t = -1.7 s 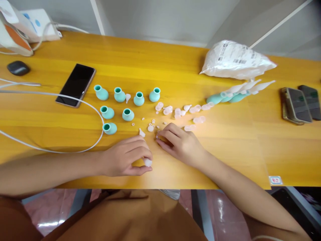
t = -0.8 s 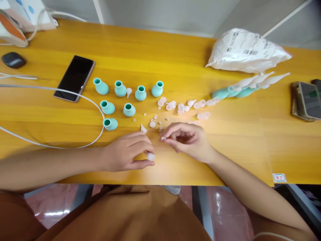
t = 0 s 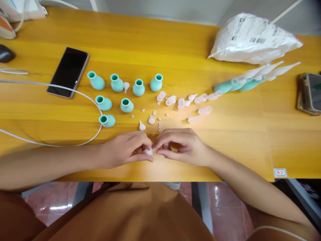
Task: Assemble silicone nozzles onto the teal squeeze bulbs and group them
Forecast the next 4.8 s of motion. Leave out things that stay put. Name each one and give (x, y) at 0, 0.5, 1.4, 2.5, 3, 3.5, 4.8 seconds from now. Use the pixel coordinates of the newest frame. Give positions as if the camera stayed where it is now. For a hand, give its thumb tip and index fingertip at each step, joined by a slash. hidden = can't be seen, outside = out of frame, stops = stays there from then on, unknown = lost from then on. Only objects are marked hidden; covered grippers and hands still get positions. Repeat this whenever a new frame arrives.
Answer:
left hand: (154, 161)/(147, 152) (154, 161)/(146, 152) (153, 156)/(152, 148) (149, 149)/(151, 145) (149, 150)/(150, 150) (149, 151)/(149, 150) (150, 147)/(151, 142)
right hand: (157, 155)/(155, 151) (158, 155)/(155, 152) (160, 146)/(159, 146) (224, 107)/(214, 107) (222, 105)/(212, 106) (213, 104)/(203, 103) (205, 117)/(197, 119)

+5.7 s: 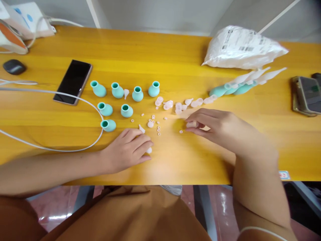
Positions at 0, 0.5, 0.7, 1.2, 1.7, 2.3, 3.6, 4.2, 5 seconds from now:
clear plastic connector tube: (192, 125) (164, 150) (154, 160) (149, 163) (149, 161) (148, 160) (151, 156) (150, 154) (149, 148)
left hand: (151, 154)/(152, 145) (153, 165)/(156, 150) (153, 166)/(155, 158) (149, 165)/(152, 161) (148, 161)/(152, 158) (149, 161)/(152, 158) (155, 165)/(154, 155) (154, 163)/(150, 153) (152, 158)/(143, 150)
right hand: (188, 129)/(187, 129) (167, 155)/(169, 153) (160, 167)/(161, 164) (161, 142)/(161, 138) (159, 136)/(163, 133) (164, 136)/(162, 139) (161, 162)/(158, 158) (163, 157)/(154, 152) (163, 157)/(154, 133)

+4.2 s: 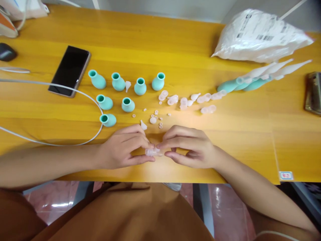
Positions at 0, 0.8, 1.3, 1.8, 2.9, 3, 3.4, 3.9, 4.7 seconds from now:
clear plastic connector tube: (153, 152) (152, 146) (155, 155) (167, 141) (163, 143) (162, 142) (161, 141) (160, 143) (160, 146)
left hand: (156, 161)/(153, 151) (155, 156)/(145, 148) (156, 163)/(155, 157) (151, 149)/(156, 145) (153, 149)/(152, 147) (153, 149)/(152, 146) (152, 145)/(152, 143) (152, 147)/(152, 145) (151, 149)/(146, 153)
right hand: (166, 155)/(157, 150) (166, 155)/(158, 129) (160, 161)/(155, 151) (165, 147)/(162, 142) (164, 152)/(164, 144) (164, 152)/(164, 144) (166, 148)/(163, 142) (169, 148)/(166, 148) (167, 151)/(167, 151)

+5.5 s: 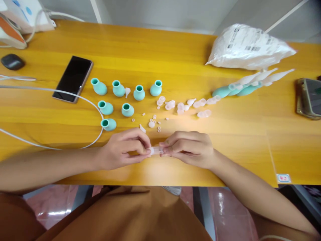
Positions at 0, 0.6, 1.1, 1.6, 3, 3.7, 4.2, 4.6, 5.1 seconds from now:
white silicone nozzle tip: (150, 151) (150, 152) (146, 152) (145, 155) (144, 157) (142, 149) stops
clear plastic connector tube: (157, 151) (157, 151) (156, 154) (153, 157) (152, 159) (152, 149) (155, 150) stops
teal squeeze bulb: (156, 88) (156, 88) (156, 88) (156, 88) (155, 88) (189, 134) (178, 150) (174, 149) (174, 150)
left hand: (149, 154)/(143, 158) (149, 154)/(144, 159) (152, 157)/(152, 152) (147, 157)/(157, 155) (145, 160)/(155, 159) (144, 152)/(152, 147) (147, 151)/(151, 150) stops
right hand: (167, 155)/(164, 156) (167, 154)/(163, 156) (163, 164)/(159, 155) (253, 120)/(228, 127) (152, 89)/(150, 84) (180, 141)/(180, 126) (174, 155)/(181, 143) (173, 158)/(176, 146) (173, 158)/(178, 147)

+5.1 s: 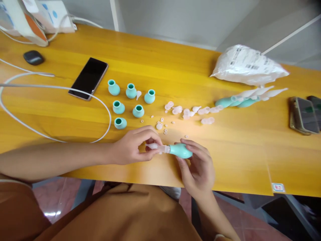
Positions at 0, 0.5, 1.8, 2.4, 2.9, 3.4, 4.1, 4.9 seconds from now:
white silicone nozzle tip: (152, 146) (154, 144) (154, 149) hidden hidden hidden hidden (152, 153)
clear plastic connector tube: (164, 149) (165, 148) (164, 152) (163, 150) (163, 153) stops
teal squeeze bulb: (181, 151) (181, 152) (180, 156) (179, 156) (178, 157) (177, 157) (176, 159) (173, 155)
left hand: (159, 151)/(161, 148) (162, 150)/(162, 147) (161, 153)/(159, 155) (161, 154)/(161, 156) (160, 156)/(160, 158) (160, 155)/(161, 158) (159, 158)/(160, 162) (160, 159)/(164, 157)
right hand: (178, 160)/(185, 148) (179, 159)/(186, 151) (180, 161)/(187, 159) (181, 161)/(185, 157) (180, 162)/(186, 158) (176, 163)/(183, 152) (177, 165)/(179, 150) (173, 161)/(176, 147)

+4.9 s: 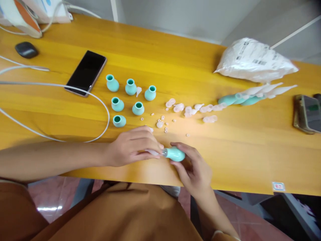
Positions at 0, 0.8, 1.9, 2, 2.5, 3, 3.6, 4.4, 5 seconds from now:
white silicone nozzle tip: (153, 153) outside outside outside (314, 88) stops
clear plastic connector tube: (162, 153) (305, 131) (308, 92) (304, 92) (295, 93) stops
teal squeeze bulb: (175, 155) (267, 142) (288, 95) (282, 95) (276, 98) stops
white silicone nozzle tip: (160, 124) (160, 124) (160, 124) (160, 124) (160, 124) (160, 124) (160, 124) (167, 129) (175, 143)
left hand: (161, 158)/(165, 157) (151, 147)/(159, 144) (151, 144)/(158, 145) (151, 143)/(158, 145) (151, 144)/(157, 147) (152, 145)/(158, 150) (149, 169)/(145, 173) (151, 156)/(157, 163) (157, 143)/(167, 133)
right hand: (173, 160)/(177, 146) (241, 139)/(240, 136) (263, 96)/(273, 90) (259, 98)/(269, 92) (248, 101)/(264, 93) (299, 111)/(313, 101) (207, 125)/(200, 128) (172, 130)/(168, 132) (181, 145)/(179, 145)

